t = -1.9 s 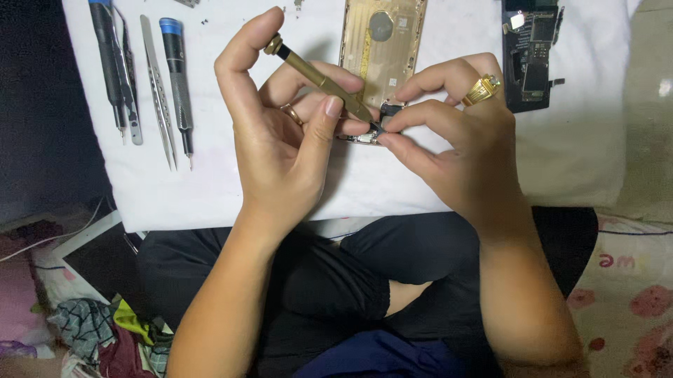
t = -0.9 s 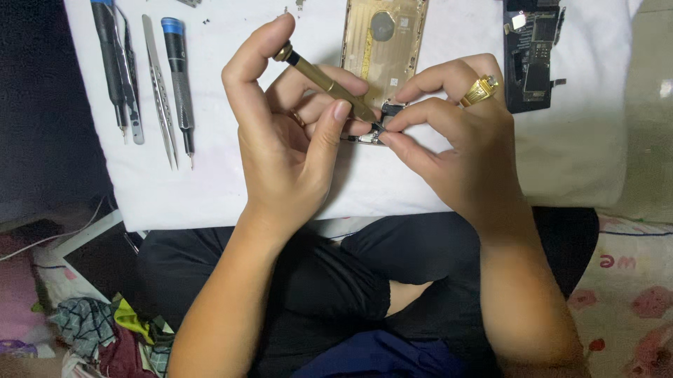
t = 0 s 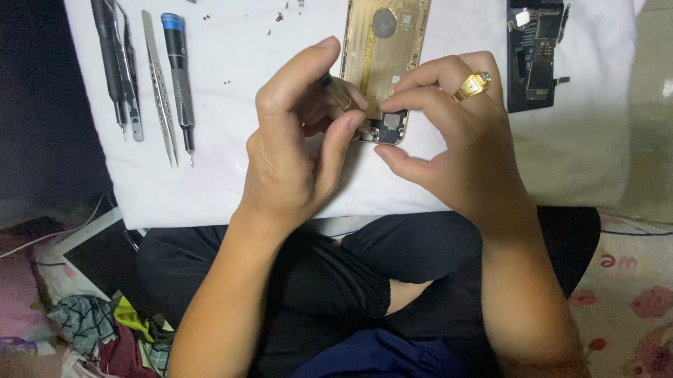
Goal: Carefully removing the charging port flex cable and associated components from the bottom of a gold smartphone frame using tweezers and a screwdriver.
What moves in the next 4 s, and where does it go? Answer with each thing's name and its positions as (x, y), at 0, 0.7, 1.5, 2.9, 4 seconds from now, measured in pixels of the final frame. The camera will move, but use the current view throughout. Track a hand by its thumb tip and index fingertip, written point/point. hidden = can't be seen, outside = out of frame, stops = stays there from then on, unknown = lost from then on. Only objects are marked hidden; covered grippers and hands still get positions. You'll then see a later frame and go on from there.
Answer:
gold precision screwdriver: (343, 97) (353, 103) hidden hidden (148, 31)
left hand: (353, 114)/(318, 55) (361, 122)/(331, 67) (376, 147)/(418, 132) (376, 138)/(417, 110) (153, 24)/outside
right hand: (373, 140)/(389, 108) (374, 142)/(390, 108) (390, 139)/(394, 112) (392, 137)/(397, 122) (378, 136)/(380, 120)

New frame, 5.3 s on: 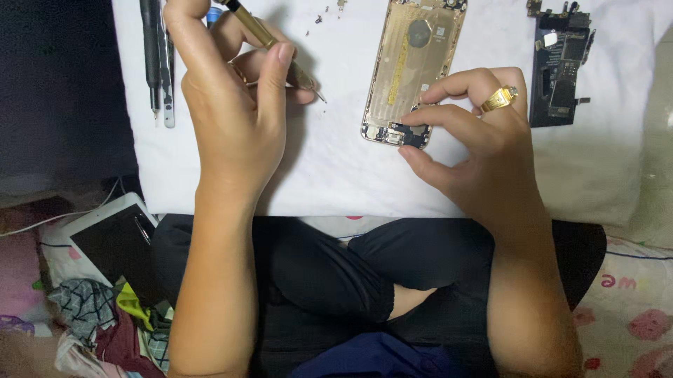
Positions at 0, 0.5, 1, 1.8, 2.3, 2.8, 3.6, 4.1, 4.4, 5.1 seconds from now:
gold precision screwdriver: (269, 44) (271, 43) (330, 71) (354, 83) (356, 84) (355, 83) (357, 86) (360, 88) (357, 88) (375, 98)
left hand: (277, 41)/(230, 10) (280, 42)/(230, 8) (346, 72)/(286, 9) (370, 85)/(319, 18) (372, 86)/(320, 19) (370, 86)/(318, 17) (372, 92)/(321, 25) (375, 96)/(323, 26) (371, 100)/(325, 29) (388, 114)/(361, 54)
right hand: (402, 138)/(407, 121) (399, 137)/(406, 121) (390, 130)/(407, 121) (389, 131)/(411, 142) (391, 127)/(415, 142) (393, 125)/(415, 142) (392, 128)/(416, 143) (391, 129)/(415, 144) (387, 144)/(412, 117) (403, 142)/(415, 113)

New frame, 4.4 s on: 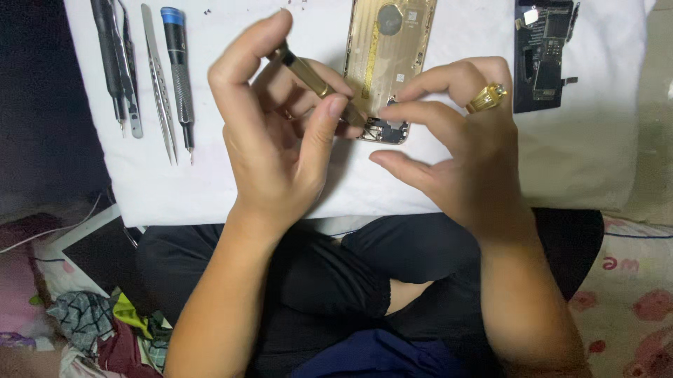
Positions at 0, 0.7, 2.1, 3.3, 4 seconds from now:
gold precision screwdriver: (321, 88) (343, 97) hidden hidden hidden
left hand: (338, 100)/(279, 27) (359, 112)/(322, 51) (390, 146)/(421, 131) (392, 145)/(426, 127) (396, 152)/(427, 124)
right hand: (365, 143)/(387, 114) (383, 139)/(391, 108) (395, 136)/(396, 111) stops

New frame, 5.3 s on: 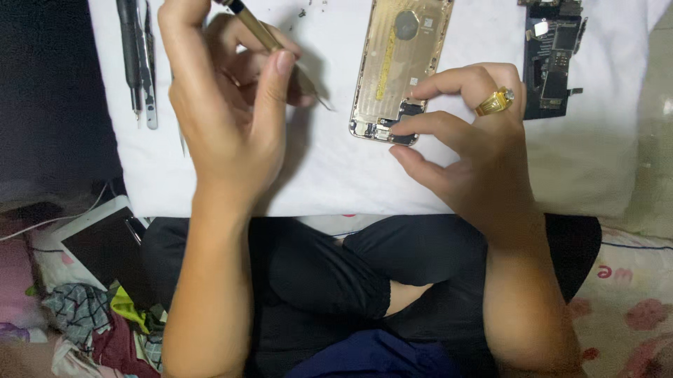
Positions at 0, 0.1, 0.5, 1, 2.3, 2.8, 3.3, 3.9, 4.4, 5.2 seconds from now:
gold precision screwdriver: (273, 47) (296, 59) (341, 85) (343, 87) (347, 94) (335, 92) (340, 94) (348, 100) hidden hidden
left hand: (282, 48)/(231, 4) (304, 60)/(245, 7) (361, 85)/(304, 20) (361, 86)/(304, 24) (372, 106)/(314, 44) (356, 99)/(296, 43) (355, 101)/(315, 49) (362, 108)/(329, 61) (384, 132)/(411, 117) (397, 136)/(411, 116)
right hand: (393, 134)/(400, 134) (385, 136)/(398, 128) (380, 134)/(400, 132) (384, 130)/(406, 141) (390, 127)/(417, 145) (380, 143)/(406, 116) (385, 143)/(402, 111) (386, 140)/(401, 110) (392, 129)/(404, 111) (390, 135)/(407, 113)

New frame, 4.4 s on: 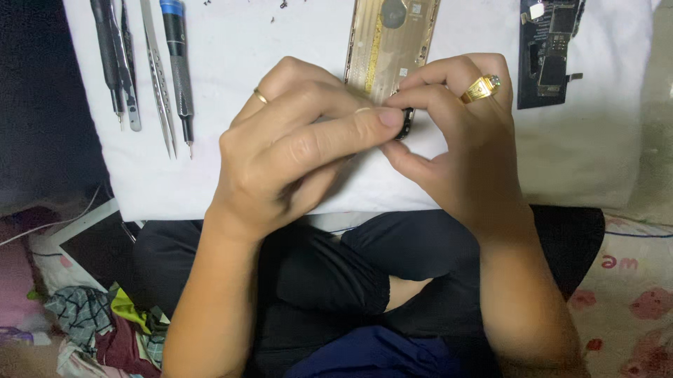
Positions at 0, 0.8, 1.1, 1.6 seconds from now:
left hand: (365, 129)/(392, 111) (379, 132)/(393, 111) (375, 129)/(394, 108) (377, 124)/(390, 106)
right hand: (381, 123)/(392, 104) (379, 129)/(396, 106) (378, 128)/(397, 104) (377, 130)/(400, 84)

